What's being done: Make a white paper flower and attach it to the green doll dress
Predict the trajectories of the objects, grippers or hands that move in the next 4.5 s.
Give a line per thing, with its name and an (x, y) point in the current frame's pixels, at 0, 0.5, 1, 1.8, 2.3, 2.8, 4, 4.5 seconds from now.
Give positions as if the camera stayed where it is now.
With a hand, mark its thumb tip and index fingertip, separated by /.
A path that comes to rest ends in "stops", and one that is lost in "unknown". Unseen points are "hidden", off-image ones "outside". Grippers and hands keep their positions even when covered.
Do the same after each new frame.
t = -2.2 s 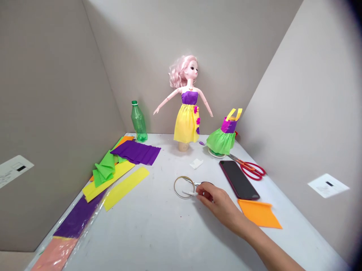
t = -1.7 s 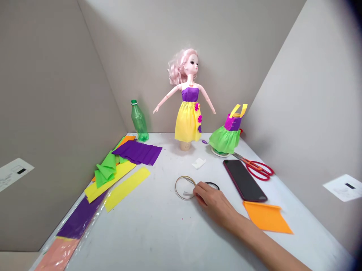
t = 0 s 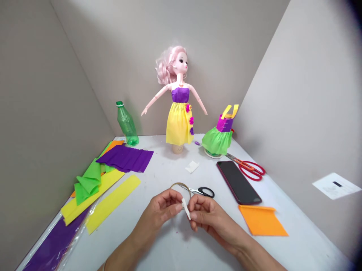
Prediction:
left hand: (183, 205)/(182, 204) (182, 206)/(179, 207) (182, 204)/(179, 204) (185, 208)/(182, 206) (189, 211)/(188, 210) (188, 211)/(188, 210) (188, 211)/(188, 211) (188, 212)/(188, 216)
right hand: (189, 216)/(192, 213) (191, 217)/(193, 213) (190, 215)/(193, 212) (188, 212)/(191, 212) (192, 210)/(191, 212) (193, 210)/(191, 213) (197, 209)/(195, 215) (197, 209)/(197, 216)

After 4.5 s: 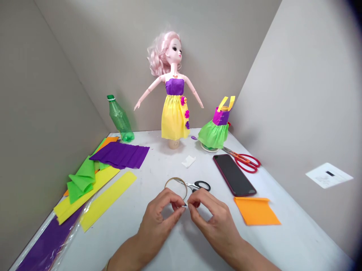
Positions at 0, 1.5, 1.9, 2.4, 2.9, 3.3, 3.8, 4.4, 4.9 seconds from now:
white pleated paper flower with blue clip: (185, 205) (183, 202) (183, 202) (183, 202) (185, 198) (184, 199) (183, 200) (185, 199) (185, 197)
left hand: (183, 207)/(183, 210) (181, 200)/(178, 202) (180, 199)/(177, 202) (178, 199)/(176, 201) (179, 199)/(178, 201) (178, 199)/(177, 202) (179, 200)/(175, 202) (181, 203)/(179, 204) (182, 201)/(179, 202)
right hand: (192, 203)/(192, 210) (191, 203)/(188, 202) (189, 204)/(187, 203) (190, 205)/(189, 207) (193, 200)/(194, 202) (192, 201)/(194, 203) (191, 205)/(192, 206) (190, 203)/(192, 205) (190, 199)/(192, 201)

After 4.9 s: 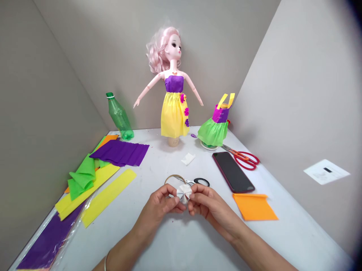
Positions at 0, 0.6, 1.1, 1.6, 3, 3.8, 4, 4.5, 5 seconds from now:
white pleated paper flower with blue clip: (184, 193) (184, 193) (181, 198) (179, 199) (175, 219) stops
thin roll of tape: (175, 184) (175, 184) (175, 184) (175, 184) (174, 187) (176, 183) (170, 188) (162, 193) (147, 194)
left hand: (181, 197)/(179, 199) (181, 197)/(179, 199) (176, 197)/(175, 199) (168, 197)/(174, 197) (155, 194)/(161, 188) (160, 187)/(158, 185) (163, 188)/(162, 185) (158, 186)/(156, 186) (149, 180)/(147, 182)
right hand: (189, 195)/(191, 197) (188, 195)/(189, 198) (193, 198)/(186, 199) (197, 203)/(185, 199) (192, 193)/(181, 188) (185, 195)/(180, 198) (180, 202)/(175, 205) (183, 201)/(172, 197) (205, 192)/(196, 187)

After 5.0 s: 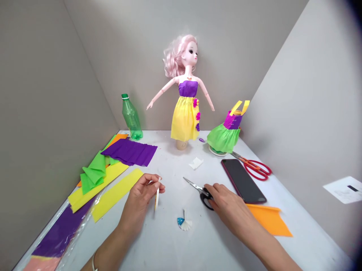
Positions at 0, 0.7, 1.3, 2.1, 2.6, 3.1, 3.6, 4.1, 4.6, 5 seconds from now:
thin roll of tape: (157, 195) (165, 209) (163, 215) (164, 211) (151, 181) (163, 191) stops
small black-handled scissors: (201, 191) (190, 204) (188, 210) (188, 207) (192, 197) (188, 205) (187, 207) (191, 201) (188, 206) (189, 206)
small white piece of tape: hidden hidden hidden (177, 193) (183, 183) (174, 196) (174, 199) (171, 196) (176, 198) (176, 199)
left hand: (160, 181)/(158, 183) (170, 190)/(164, 185) (175, 203)/(170, 189) (175, 201)/(169, 178) (161, 190)/(163, 171) (170, 197)/(174, 192) (169, 198)/(172, 200) (167, 194)/(170, 196) (169, 195)/(174, 196) (170, 197)/(174, 199)
right hand: (213, 199)/(204, 192) (203, 219)/(188, 196) (201, 228)/(185, 206) (199, 221)/(185, 199) (200, 205)/(193, 188) (195, 208)/(187, 197) (194, 210)/(185, 199) (197, 203)/(190, 192) (196, 207)/(186, 197) (195, 207)/(185, 198)

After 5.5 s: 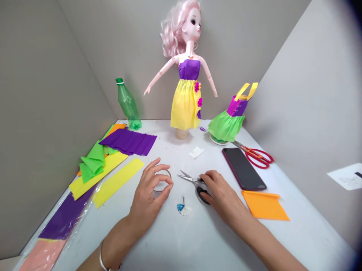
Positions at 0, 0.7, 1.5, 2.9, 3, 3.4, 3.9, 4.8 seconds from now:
small black-handled scissors: (197, 184) (208, 183) stops
small white piece of tape: (173, 185) hidden hidden (179, 197) hidden hidden hidden hidden
left hand: (168, 183)/(171, 186) (176, 188)/(174, 191) (181, 201)/(179, 203) (182, 201)/(179, 197) (181, 199)/(177, 195) (180, 201)/(178, 201) (180, 203)/(181, 202) (180, 202)/(179, 197)
right hand: (206, 190)/(199, 179) (190, 200)/(183, 203) (201, 203)/(191, 204) (198, 205)/(189, 207) (198, 205)/(190, 207) (201, 203)/(189, 205) (199, 203)/(190, 205) (198, 206)/(189, 208)

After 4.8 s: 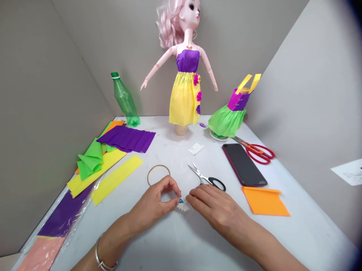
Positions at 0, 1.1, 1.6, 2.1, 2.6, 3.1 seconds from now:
white pleated paper flower with blue clip: (183, 205) (181, 195) (184, 202) (186, 204) stops
left hand: (178, 199)/(178, 194) (181, 191)/(179, 192) (185, 198)/(182, 198) (186, 201)/(184, 200) (190, 201)/(184, 200) (188, 203)/(183, 203)
right hand: (197, 203)/(188, 204) (197, 197)/(190, 197) (191, 199)/(188, 202) (193, 200)/(190, 205) stops

